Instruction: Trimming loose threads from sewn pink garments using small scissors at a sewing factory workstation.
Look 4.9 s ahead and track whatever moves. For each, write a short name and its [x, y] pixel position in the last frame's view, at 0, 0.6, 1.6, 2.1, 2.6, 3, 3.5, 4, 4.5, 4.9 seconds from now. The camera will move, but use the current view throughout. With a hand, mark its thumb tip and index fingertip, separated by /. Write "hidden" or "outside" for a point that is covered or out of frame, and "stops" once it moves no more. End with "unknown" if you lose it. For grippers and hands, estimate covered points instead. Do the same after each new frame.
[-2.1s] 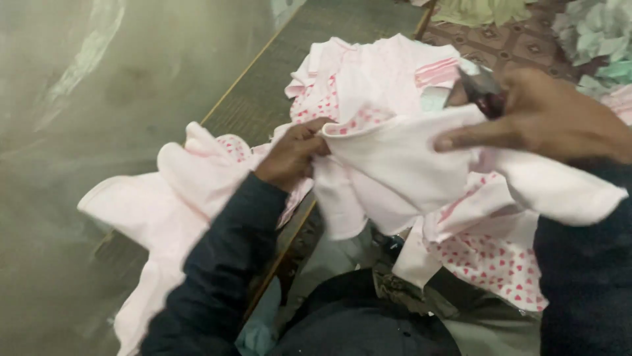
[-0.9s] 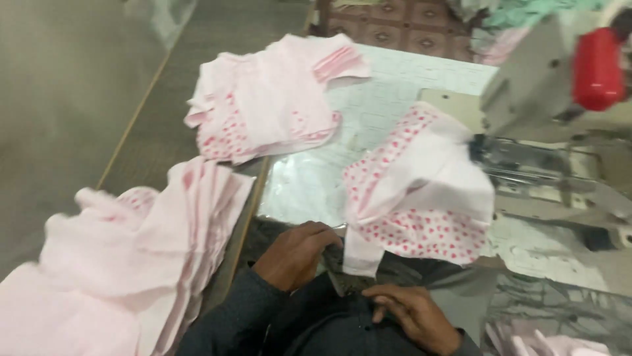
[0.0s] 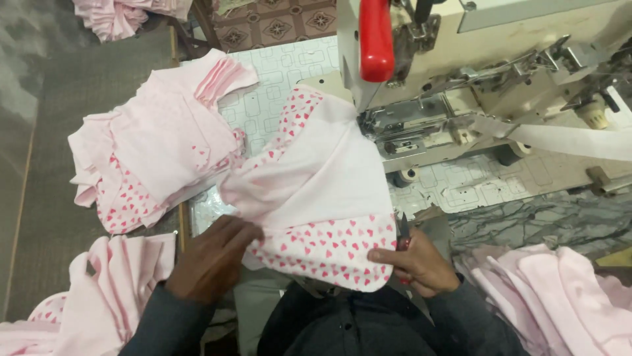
pink garment with heart-print panels: [316, 193] [322, 186] [313, 168] [309, 162] [331, 168] [329, 154] [320, 164] [343, 190] [336, 195] [342, 198]
small red-handled thread scissors: [402, 237] [400, 177] [407, 183] [370, 199] [413, 171] [419, 170] [423, 174] [364, 235] [400, 216] [401, 173]
left hand: [228, 253]/[259, 238] [266, 273]/[279, 262] [251, 219]/[272, 220] [255, 212]/[279, 215] [358, 237]/[376, 233] [379, 198]/[382, 188] [323, 243]/[295, 235] [321, 265]/[325, 263] [320, 176]/[319, 173] [315, 144]/[306, 147]
right hand: [370, 256]/[373, 247] [369, 184]/[376, 183] [374, 192]/[376, 193] [345, 190]/[346, 194] [383, 164]/[391, 171] [378, 160]/[402, 171] [404, 162]/[408, 169] [353, 233]/[337, 218] [378, 213]/[375, 208] [376, 163]/[377, 176]

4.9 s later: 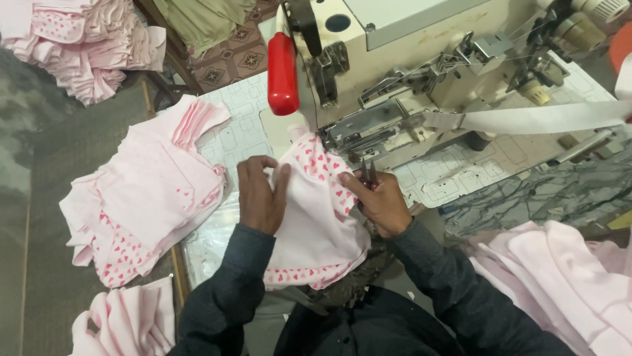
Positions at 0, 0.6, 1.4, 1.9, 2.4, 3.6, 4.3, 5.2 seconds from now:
pink garment with heart-print panels: [316, 213] [277, 216] [294, 199] [292, 210] [306, 206] [334, 201] [322, 206] [307, 192]
small red-handled thread scissors: [369, 178] [371, 187] [378, 219] [351, 216] [349, 200] [392, 176] [385, 179] [369, 193]
left hand: [284, 166]/[277, 170] [214, 169]/[202, 175] [305, 269]/[309, 259] [342, 288]/[347, 267] [311, 191]/[279, 173] [337, 187]/[328, 167] [306, 156]/[313, 142] [359, 244]/[340, 228]
right hand: [344, 173]/[348, 185] [344, 186]/[345, 191] [355, 217]/[347, 202] [335, 217]/[330, 209] [324, 202]/[338, 206] [360, 187]/[363, 178] [355, 189]/[358, 180] [361, 196]/[362, 178]

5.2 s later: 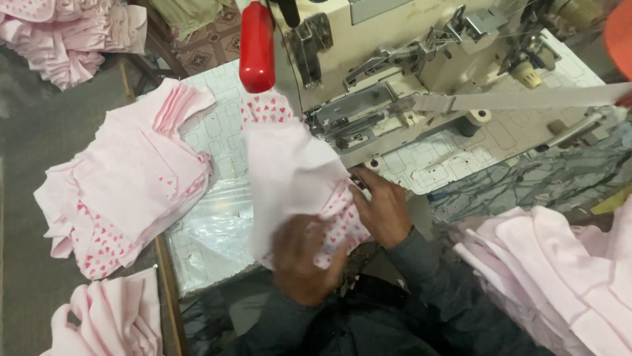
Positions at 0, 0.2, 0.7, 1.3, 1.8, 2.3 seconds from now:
pink garment with heart-print panels: [296, 183] [301, 184] [309, 201] [275, 157] [284, 159] [279, 155]
small red-handled thread scissors: [359, 184] [371, 181] [389, 195] [374, 172] [352, 188] [356, 184]
left hand: [349, 236]/[329, 220] [266, 201]/[291, 187] [309, 236]/[296, 207] [277, 151]/[252, 137] [291, 179]/[295, 157] [316, 177]/[326, 148]
right hand: [352, 187]/[352, 169] [346, 199]/[340, 183] [363, 205]/[357, 209] [340, 179]/[343, 171] [324, 194]/[329, 197] [332, 186]/[333, 186]

